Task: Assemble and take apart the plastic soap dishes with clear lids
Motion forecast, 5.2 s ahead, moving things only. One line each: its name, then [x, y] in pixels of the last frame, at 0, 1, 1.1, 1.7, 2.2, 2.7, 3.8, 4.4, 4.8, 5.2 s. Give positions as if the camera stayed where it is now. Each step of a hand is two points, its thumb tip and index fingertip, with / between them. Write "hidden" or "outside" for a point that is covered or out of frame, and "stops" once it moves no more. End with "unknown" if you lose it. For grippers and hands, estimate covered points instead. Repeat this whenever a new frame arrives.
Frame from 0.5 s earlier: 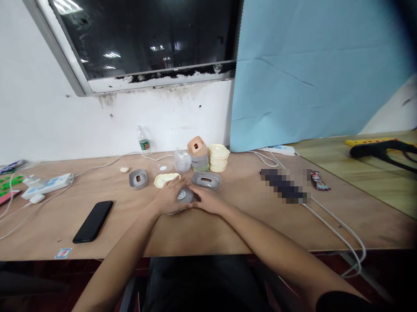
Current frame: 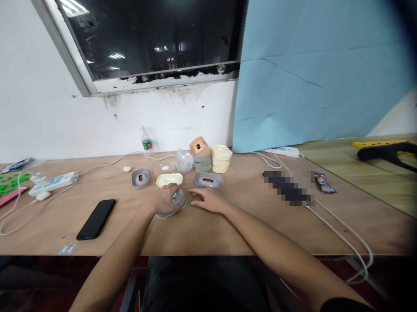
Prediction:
gray soap dish with clear lid: [175, 202] [127, 206] [131, 205] stops
gray slotted soap dish insert: [208, 180] [205, 180] [205, 180] [208, 172] [207, 186] [194, 191] [199, 193] [198, 198] stops
cream soap dish base: [169, 179] [169, 179] [169, 179] [188, 195] [193, 193] [194, 200] hidden hidden hidden hidden
clear soap dish lid: hidden hidden hidden hidden hidden hidden [194, 171] [198, 192] stops
left hand: [179, 208]/[181, 186] [154, 191]/[146, 178] [164, 189]/[162, 178] [181, 174]/[183, 178] [185, 178]/[184, 168] [184, 186]/[187, 181] [191, 175]/[187, 158] [189, 186]/[189, 189] [187, 185]/[189, 185] [187, 186]/[189, 182]
right hand: [192, 203]/[188, 190] [203, 190]/[204, 181] [204, 192]/[203, 183] [221, 170]/[217, 172] [208, 175]/[203, 173] [194, 182]/[192, 179] [202, 174]/[202, 170] [205, 184]/[207, 193] [203, 195]/[202, 183] [202, 205]/[197, 180]

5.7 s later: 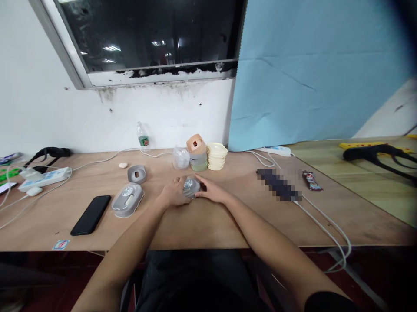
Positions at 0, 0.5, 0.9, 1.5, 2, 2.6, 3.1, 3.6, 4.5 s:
gray slotted soap dish insert: [190, 189] [133, 180] [133, 198] [126, 194] stops
clear soap dish lid: [189, 184] [131, 176] [131, 192] [126, 187] stops
gray slotted soap dish insert: [137, 174] [137, 174] [137, 174] [137, 174] [140, 171] [159, 169] [159, 168] [163, 153] [188, 188]
cream soap dish base: hidden hidden hidden [217, 148] [216, 148] [218, 146] [196, 189] [188, 191] [188, 198]
left hand: [191, 200]/[187, 178] [141, 188]/[126, 169] [144, 184]/[126, 168] [175, 174]/[165, 165] [166, 171]/[153, 168] [178, 179]/[169, 170] [171, 173]/[168, 168] [164, 165]/[160, 157] [181, 183]/[181, 182]
right hand: [195, 194]/[193, 173] [195, 193]/[193, 180] [196, 193]/[193, 181] [215, 160]/[217, 153] [220, 158]/[222, 148] [223, 155]/[223, 150] [204, 186]/[212, 187] [199, 180]/[201, 169] [195, 180]/[192, 180]

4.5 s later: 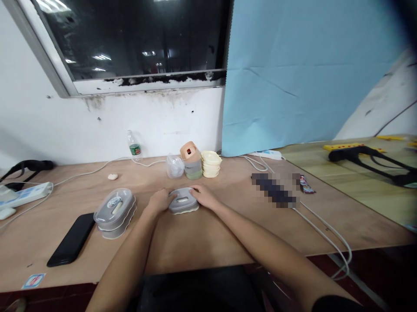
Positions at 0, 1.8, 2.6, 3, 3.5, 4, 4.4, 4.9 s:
gray slotted soap dish insert: [183, 200] [185, 203] [142, 194] stops
clear soap dish lid: hidden [185, 196] [143, 187] stops
cream soap dish base: hidden [211, 157] [210, 158] [222, 158] [192, 201] [187, 199] [188, 198] [186, 203]
peach slotted soap dish insert: [189, 151] [189, 151] [189, 151] [189, 151] [189, 151] [186, 150] [187, 149] [185, 186]
right hand: [190, 190]/[187, 190] [192, 192]/[191, 189] [215, 166]/[215, 159] [227, 168]/[230, 163] [199, 181]/[198, 170] [189, 156]/[183, 154] [192, 158]/[188, 156] [194, 179]/[193, 179]

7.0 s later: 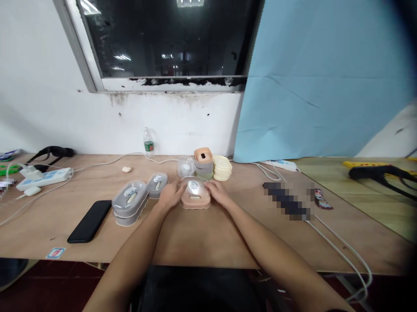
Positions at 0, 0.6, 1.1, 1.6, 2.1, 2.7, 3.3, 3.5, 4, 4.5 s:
peach slotted soap dish insert: [195, 198] [195, 199] [197, 199] [198, 198] [171, 174] [153, 176] [156, 179] stops
clear soap dish lid: [194, 185] [194, 192] [195, 193] [195, 194] [170, 168] [153, 171] stops
cream soap dish base: hidden hidden hidden hidden [223, 161] [223, 163] [225, 164] [225, 164] [227, 157] [197, 178]
left hand: [186, 183]/[183, 182] [184, 190]/[183, 182] [200, 205]/[195, 187] [200, 207]/[198, 186] [180, 175]/[169, 160] [183, 171]/[169, 156] [203, 196]/[201, 188] [204, 198]/[201, 189] [204, 197]/[201, 185] [189, 180]/[181, 167]
right hand: [204, 181]/[207, 189] [204, 187]/[202, 192] [202, 186]/[202, 189] [201, 188]/[198, 188] [204, 184]/[201, 186] [220, 173]/[219, 169] [224, 170]/[227, 171] [224, 170]/[229, 166] [235, 168]/[234, 167] [213, 176]/[209, 179]

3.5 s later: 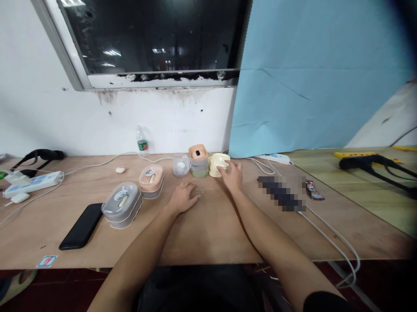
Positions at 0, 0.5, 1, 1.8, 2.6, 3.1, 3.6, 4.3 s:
cream soap dish base: [220, 161] [222, 154] [192, 176] [195, 199] [194, 206] hidden hidden hidden
peach slotted soap dish insert: [197, 153] [197, 153] [197, 153] [195, 152] [194, 195] stops
clear soap dish lid: hidden hidden hidden hidden [181, 161] [182, 161] [195, 181] [195, 188]
left hand: [200, 196]/[197, 187] [200, 196]/[196, 183] [185, 178]/[176, 166] [188, 189]/[186, 186] [185, 191]/[184, 185] [181, 173]/[183, 170] [183, 178]/[177, 167] [184, 185]/[185, 186]
right hand: [220, 167]/[225, 163] [230, 164]/[229, 164] [208, 174]/[204, 177] [201, 160]/[195, 155] [204, 190]/[200, 187] [203, 189]/[199, 185] unknown

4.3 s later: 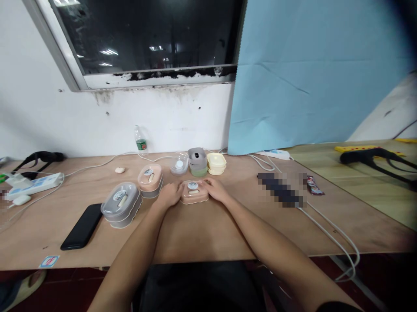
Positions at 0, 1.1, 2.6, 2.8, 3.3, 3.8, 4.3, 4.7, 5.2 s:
peach slotted soap dish insert: [194, 193] [187, 189] [145, 173] stops
clear soap dish lid: [194, 186] [185, 183] [144, 166] stops
cream soap dish base: [216, 159] [216, 159] [218, 160] [224, 153] [198, 198] [200, 195] [196, 197] stops
gray slotted soap dish insert: [197, 155] [197, 155] [197, 155] [197, 155] [197, 155] [197, 155] [197, 155] [195, 156] [193, 174]
right hand: [200, 181]/[200, 184] [198, 184]/[196, 182] [224, 166]/[224, 163] [226, 168]/[231, 163] [204, 185]/[202, 180] [200, 162]/[198, 154] [198, 190]/[198, 188] [198, 163]/[194, 161] [203, 175]/[202, 166]

